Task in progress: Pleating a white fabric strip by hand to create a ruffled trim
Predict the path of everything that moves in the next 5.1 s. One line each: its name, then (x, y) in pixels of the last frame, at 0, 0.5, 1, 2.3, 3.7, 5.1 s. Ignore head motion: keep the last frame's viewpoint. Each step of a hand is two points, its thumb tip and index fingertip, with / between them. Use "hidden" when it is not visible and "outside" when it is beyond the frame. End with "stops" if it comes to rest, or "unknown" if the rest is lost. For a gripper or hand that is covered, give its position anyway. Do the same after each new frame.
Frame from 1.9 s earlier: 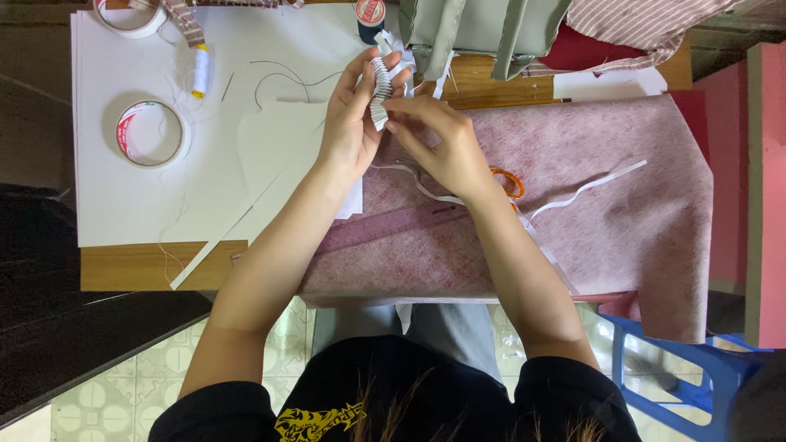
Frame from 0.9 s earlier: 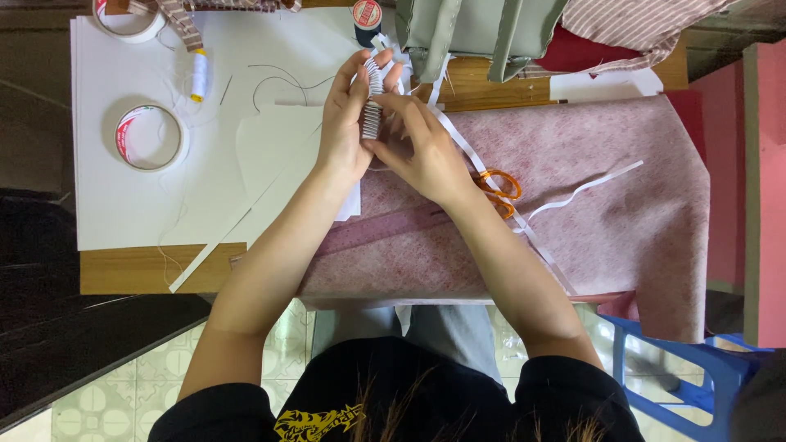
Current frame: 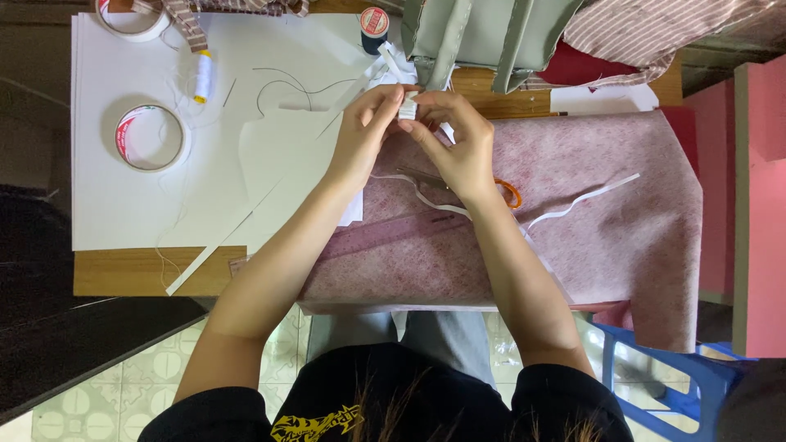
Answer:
left hand: (400, 92)/(418, 95) (409, 103)/(417, 84) (409, 100)/(419, 86) (413, 99)/(409, 80) (411, 98)/(406, 80) (415, 100)/(407, 87)
right hand: (403, 124)/(417, 103) (411, 118)/(415, 95) (422, 107)/(418, 91) (417, 107)/(418, 89) (428, 103)/(422, 88) (421, 108)/(419, 89)

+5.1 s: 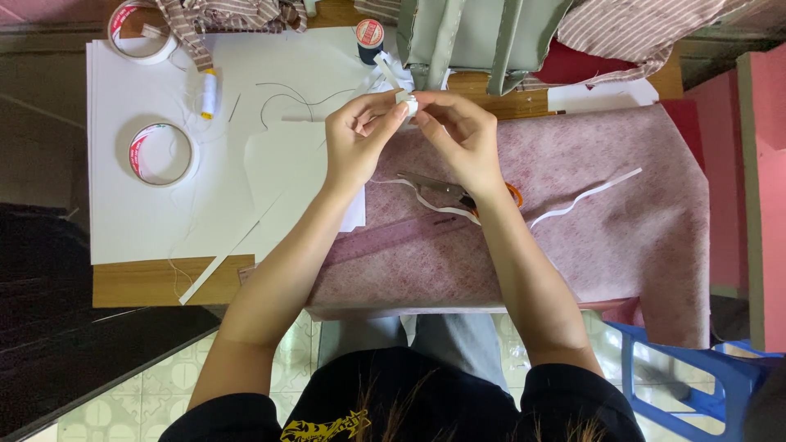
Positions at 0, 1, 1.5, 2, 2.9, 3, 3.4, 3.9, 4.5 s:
left hand: (409, 106)/(402, 95) (414, 106)/(404, 95) (410, 106)/(400, 100) (407, 107)/(393, 109) (406, 109)/(390, 114) stops
right hand: (416, 114)/(413, 96) (416, 113)/(413, 96) (419, 111)/(412, 94) (420, 116)/(412, 108) stops

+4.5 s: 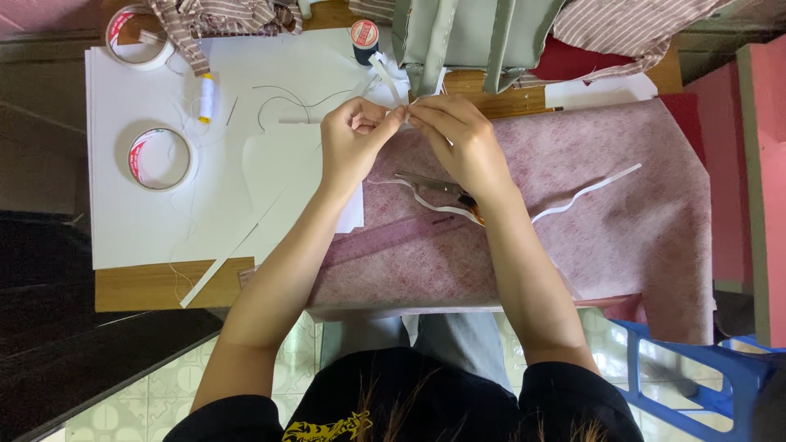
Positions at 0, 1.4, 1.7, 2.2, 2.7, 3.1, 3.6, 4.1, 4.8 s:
left hand: (403, 112)/(389, 119) (403, 114)/(389, 119) (403, 114)/(389, 119) (402, 110)/(403, 106) (402, 111)/(402, 96) stops

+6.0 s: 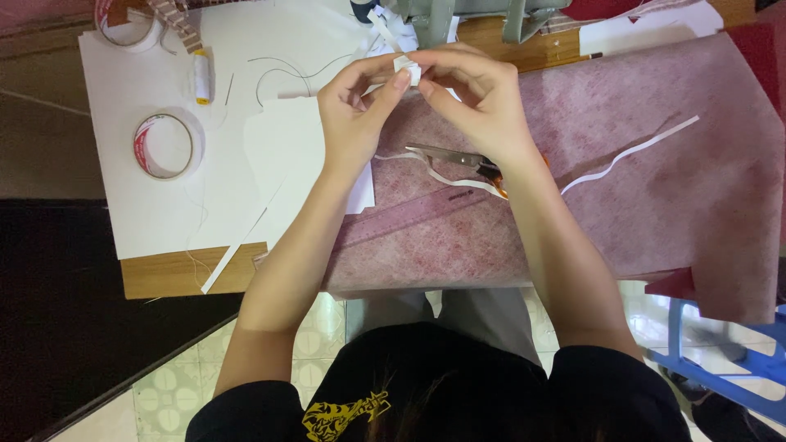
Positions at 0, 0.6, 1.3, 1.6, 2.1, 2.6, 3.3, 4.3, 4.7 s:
white pleated strip: (408, 70) (408, 70) (408, 71) (409, 72) (406, 69) (409, 72) (417, 79) (389, 61) (389, 60)
left hand: (406, 77)/(400, 61) (406, 77)/(401, 63) (406, 79)/(400, 62) (407, 79)/(400, 65) (405, 74)/(400, 67) (410, 76)/(405, 75) (413, 80)/(410, 77) (383, 64)/(385, 60) (385, 65)/(386, 59)
right hand: (421, 84)/(411, 58) (420, 83)/(412, 59) (418, 83)/(412, 59) (419, 83)/(412, 61) (418, 78)/(414, 60) (422, 78)/(420, 65) (441, 59)/(438, 59) (507, 32)/(491, 17) (485, 33)/(480, 13)

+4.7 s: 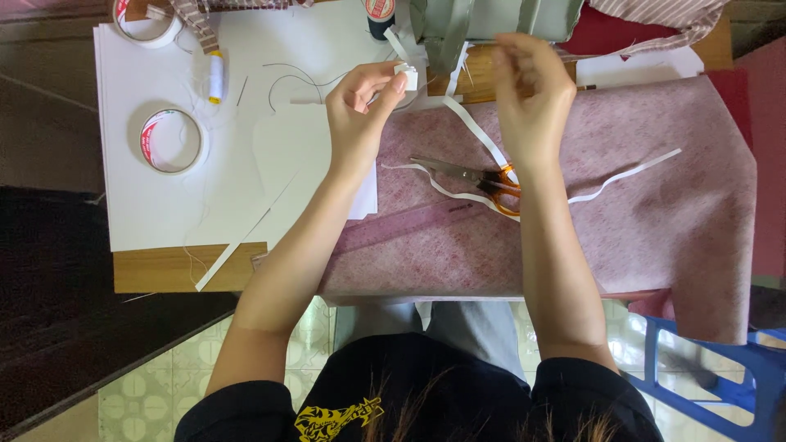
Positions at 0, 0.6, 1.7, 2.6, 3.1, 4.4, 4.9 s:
white pleated strip: (407, 77) (430, 92) (421, 85) (469, 80) (429, 79) (432, 85) (430, 86)
left hand: (402, 81)/(403, 76) (419, 89)/(428, 78) (409, 84)/(406, 59) (446, 87)/(447, 57) (413, 87)/(412, 60) stops
right hand: (497, 60)/(494, 42) (429, 101)/(433, 86) (428, 98)/(440, 76) (471, 90)/(486, 66) (447, 85)/(449, 64) (462, 75)/(452, 52) (459, 76)/(450, 62)

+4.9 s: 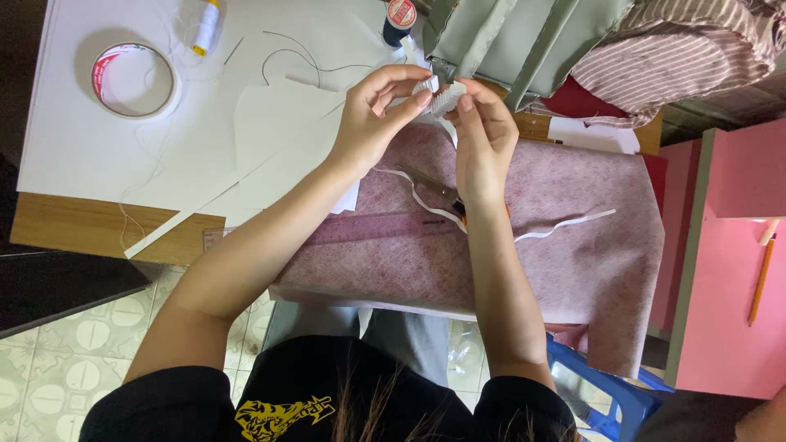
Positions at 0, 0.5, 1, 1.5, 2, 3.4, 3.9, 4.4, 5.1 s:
white pleated strip: (440, 99) (439, 100) (438, 97) (436, 97) (436, 98) (436, 123) (432, 89) (432, 98) (445, 98)
left hand: (428, 97)/(429, 75) (432, 102)/(438, 82) (431, 101)/(440, 84) (432, 104)/(441, 86) (432, 104)/(443, 86) (437, 139)/(452, 86) (438, 113)/(430, 61) (435, 117)/(442, 75) (437, 128)/(452, 77)
right hand: (467, 99)/(461, 83) (453, 104)/(458, 87) (450, 105)/(453, 91) (447, 107)/(450, 89) (443, 109)/(450, 87) (441, 110)/(452, 101) (439, 113)/(440, 81) (453, 113)/(458, 74) (444, 111)/(464, 78)

